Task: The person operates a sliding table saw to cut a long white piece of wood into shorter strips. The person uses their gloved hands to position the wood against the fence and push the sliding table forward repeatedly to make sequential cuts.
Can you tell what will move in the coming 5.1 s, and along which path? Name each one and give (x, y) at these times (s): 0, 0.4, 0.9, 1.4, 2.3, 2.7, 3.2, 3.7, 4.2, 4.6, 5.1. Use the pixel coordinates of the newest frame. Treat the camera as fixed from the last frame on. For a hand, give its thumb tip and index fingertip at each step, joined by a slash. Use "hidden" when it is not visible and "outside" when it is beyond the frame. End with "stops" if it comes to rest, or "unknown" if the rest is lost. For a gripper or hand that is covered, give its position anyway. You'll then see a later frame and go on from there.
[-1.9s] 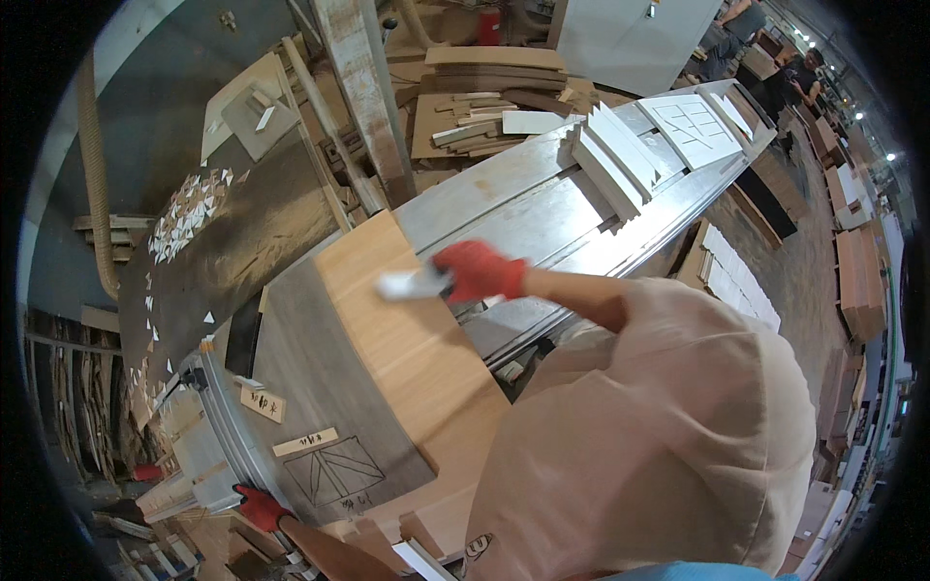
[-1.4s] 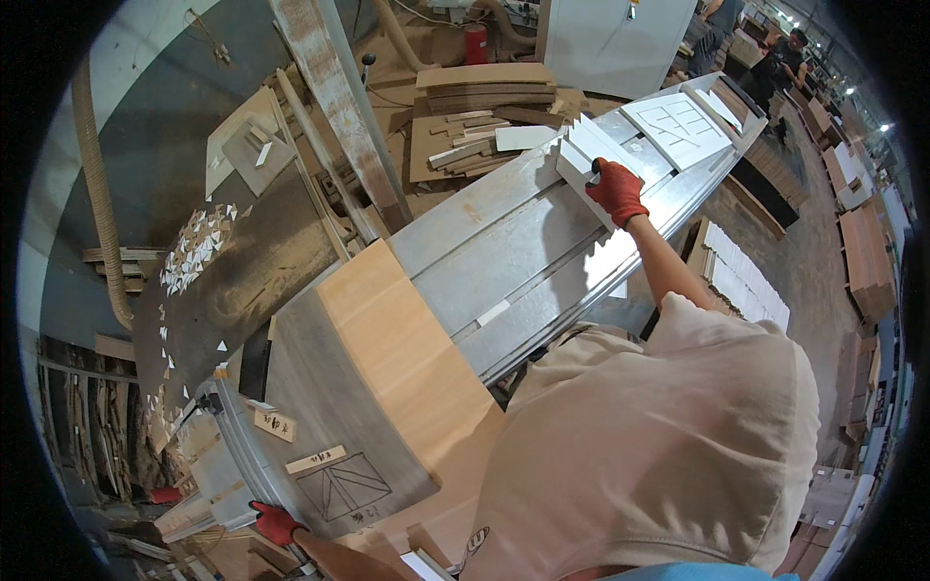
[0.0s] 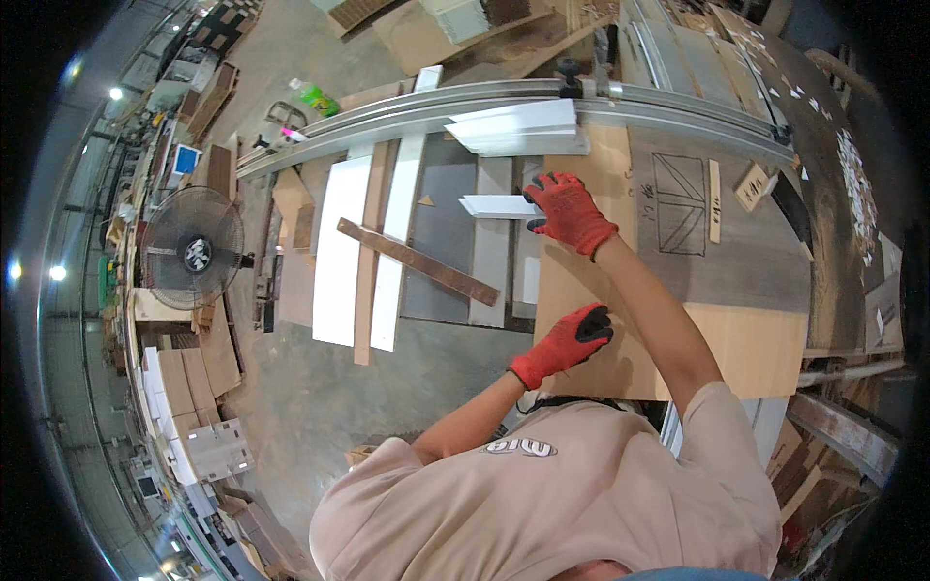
small bundle of white wood strips: (509, 206) (505, 198) (600, 287) (693, 308) (784, 237) stops
left hand: (603, 342)/(604, 308) (583, 319)/(571, 285) (585, 251)/(560, 197) (687, 294)/(677, 235) (770, 235)/(775, 222) (774, 239)/(772, 218) (784, 244)/(774, 214) (774, 236)/(773, 214) (763, 231)/(766, 217) (763, 232)/(767, 215) (764, 230)/(766, 210)
right hand: (540, 224)/(534, 193) (532, 223)/(536, 202) (609, 301)/(608, 284) (697, 326)/(707, 303) (808, 270)/(822, 277) (807, 264)/(821, 270) (778, 250)/(790, 230) (780, 247)/(789, 227) (813, 277)/(823, 282) (808, 269)/(819, 271) (806, 272)/(818, 266)

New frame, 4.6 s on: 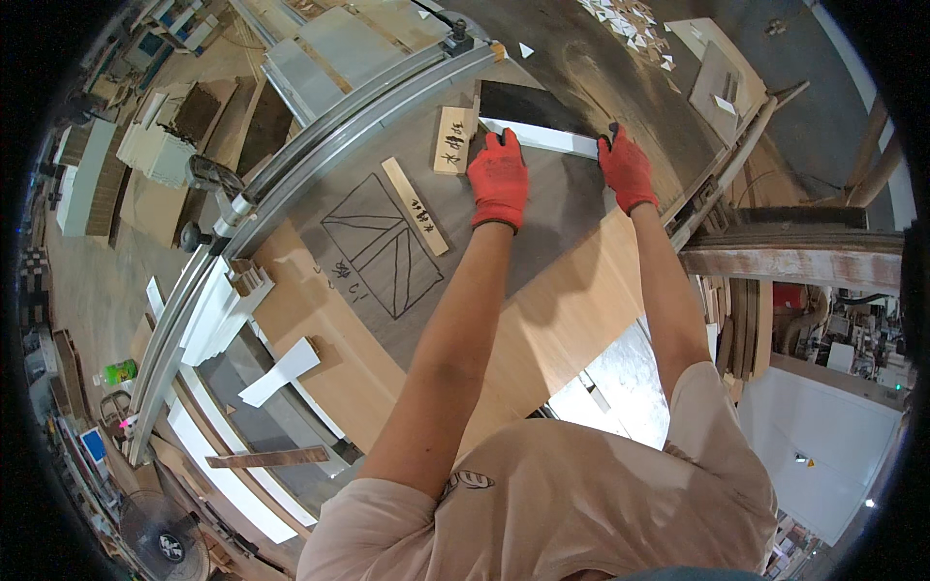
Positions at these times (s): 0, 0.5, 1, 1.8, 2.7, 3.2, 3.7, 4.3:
sliding saw table with fence and jig board: (450, 286) (450, 286) (450, 286) (462, 280) (418, 280) stops
small bundle of white wood strips: (542, 138) (552, 138) (550, 137) (572, 135) (567, 135) (572, 138) (576, 139) (580, 140)
left hand: (514, 156)/(506, 135) (513, 155)/(499, 133) (512, 152)/(496, 131) (332, 120)/(315, 132) (315, 122)/(289, 129) stops
right hand: (600, 140)/(616, 129) (598, 148)/(610, 128) (551, 154)/(548, 136) (558, 155)/(564, 138) (526, 147)/(524, 130) (520, 143)/(523, 129) stops

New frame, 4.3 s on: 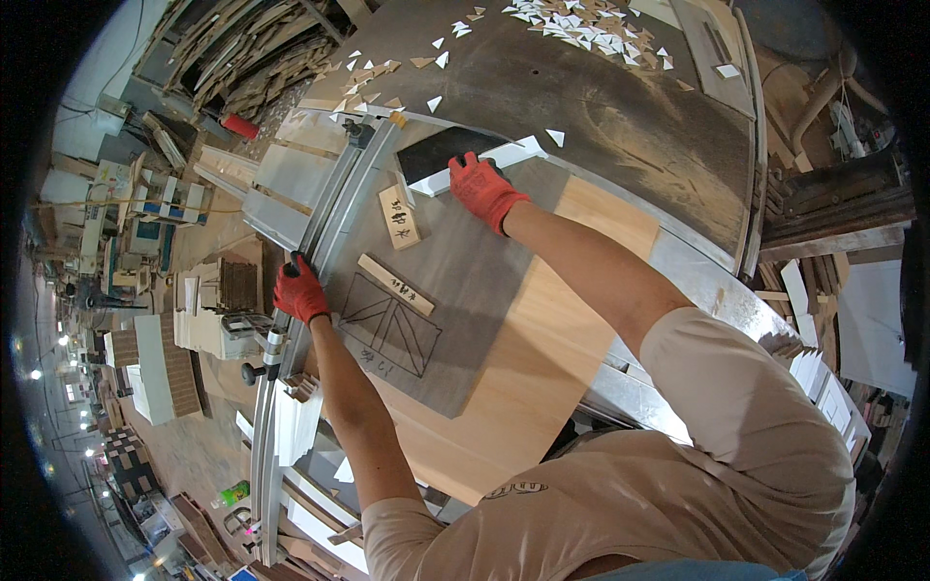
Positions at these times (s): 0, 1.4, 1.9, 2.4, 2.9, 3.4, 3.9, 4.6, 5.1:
sliding saw table with fence and jig board: (433, 341) (449, 330) (428, 345) (459, 320) (468, 315) stops
small bundle of white wood strips: (477, 164) (465, 171) (462, 189) (476, 236) (739, 364) (772, 389) (772, 389) (772, 389) (755, 386)
large stack of mitred white strips: (808, 375) (808, 375) (808, 375) (808, 375) (808, 375) (808, 375) (792, 387) (790, 393) (780, 386)
left hand: (300, 254)/(287, 267) (312, 259)/(291, 262) (401, 335)/(354, 333) (446, 355)/(412, 348) (439, 352)/(407, 343) (484, 357)/(465, 331) (796, 379)/(776, 375) (794, 387)/(788, 394) (740, 378)/(741, 370)
right hand: (462, 184)/(461, 173) (496, 172)/(494, 139) (512, 194)/(514, 142) (483, 248)/(479, 227) (713, 377)/(729, 373) (728, 379)/(745, 373) (801, 396)/(784, 399) (796, 403)/(777, 407) (795, 401)/(779, 399)

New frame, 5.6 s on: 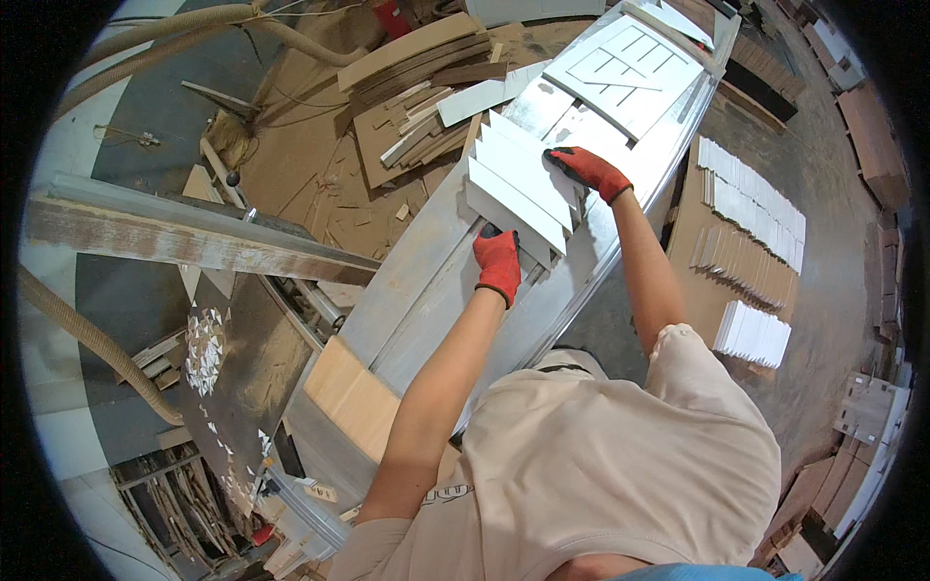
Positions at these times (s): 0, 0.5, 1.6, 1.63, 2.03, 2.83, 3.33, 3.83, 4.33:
small bundle of white wood strips: (509, 227) (526, 202) hidden hidden hidden hidden hidden hidden hidden
small bundle of white wood strips: (472, 572) (472, 572) (472, 572) (472, 572) (489, 571) outside (419, 556) (359, 477) (306, 427)
large stack of mitred white strips: (525, 180) (543, 160) hidden hidden hidden hidden hidden hidden hidden
left hand: (513, 228)/(508, 227) (532, 206)/(526, 203) (488, 511)/(483, 508) (488, 512)/(483, 509) (505, 539)/(500, 538) outside (407, 566)/(400, 578) (392, 500)/(373, 519) (325, 433)/(312, 434)
right hand: (548, 154)/(553, 170) (572, 131)/(568, 143) (471, 551)/(454, 559) (472, 554)/(455, 564) (483, 553)/(470, 565) (470, 567)/(460, 570) (435, 535)/(423, 536) (378, 458)/(359, 458) (316, 411)/(297, 416)

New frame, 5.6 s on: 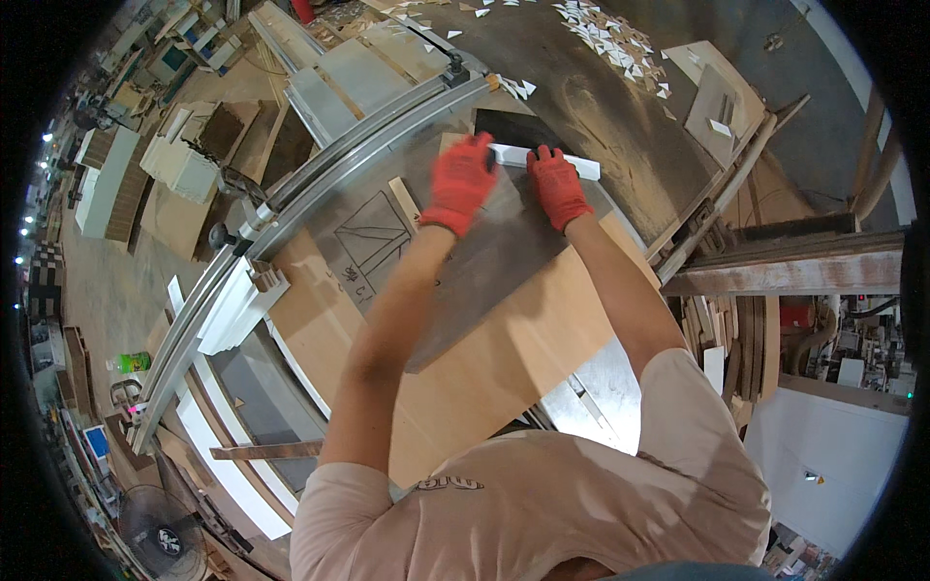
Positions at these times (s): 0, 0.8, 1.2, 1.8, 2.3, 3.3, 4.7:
small bundle of white wood strips: (541, 160) (530, 158) (528, 155) (531, 153) (525, 153) stops
left hand: (491, 161)/(481, 136) (345, 154)/(317, 142) (344, 150)/(316, 141) (342, 148)/(313, 139) (338, 149)/(309, 140) stops
right hand: (535, 169)/(532, 155) (527, 169)/(522, 152) (522, 166)/(521, 153) (523, 161)/(522, 150) stops

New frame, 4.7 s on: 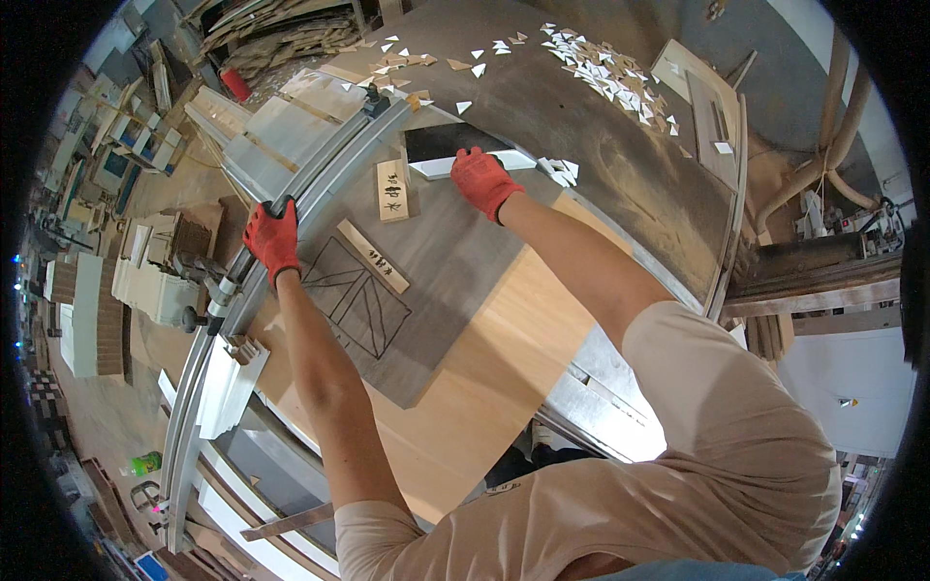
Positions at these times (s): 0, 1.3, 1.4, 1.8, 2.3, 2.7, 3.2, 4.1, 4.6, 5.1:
small bundle of white wood strips: (472, 164) (490, 163) (476, 165) (478, 174) (467, 177) (503, 280) (586, 401) (723, 405) (732, 433) (727, 439)
left hand: (295, 198)/(267, 201) (402, 354)/(352, 337) (407, 367)/(362, 350) (406, 364)/(366, 348) (406, 362)/(366, 349) (425, 365)/(375, 341) (593, 398)/(561, 336) (611, 414)/(606, 341) (576, 419)/(572, 355) (550, 415)/(541, 355)
right hand: (471, 173)/(469, 163) (521, 174)/(543, 137) (514, 174)/(537, 137) (518, 190)/(531, 145) (496, 191)/(492, 163) (514, 298)/(519, 287) (590, 433)/(593, 407) (701, 448)/(714, 443) (712, 445)/(724, 446) (704, 430)/(712, 430)

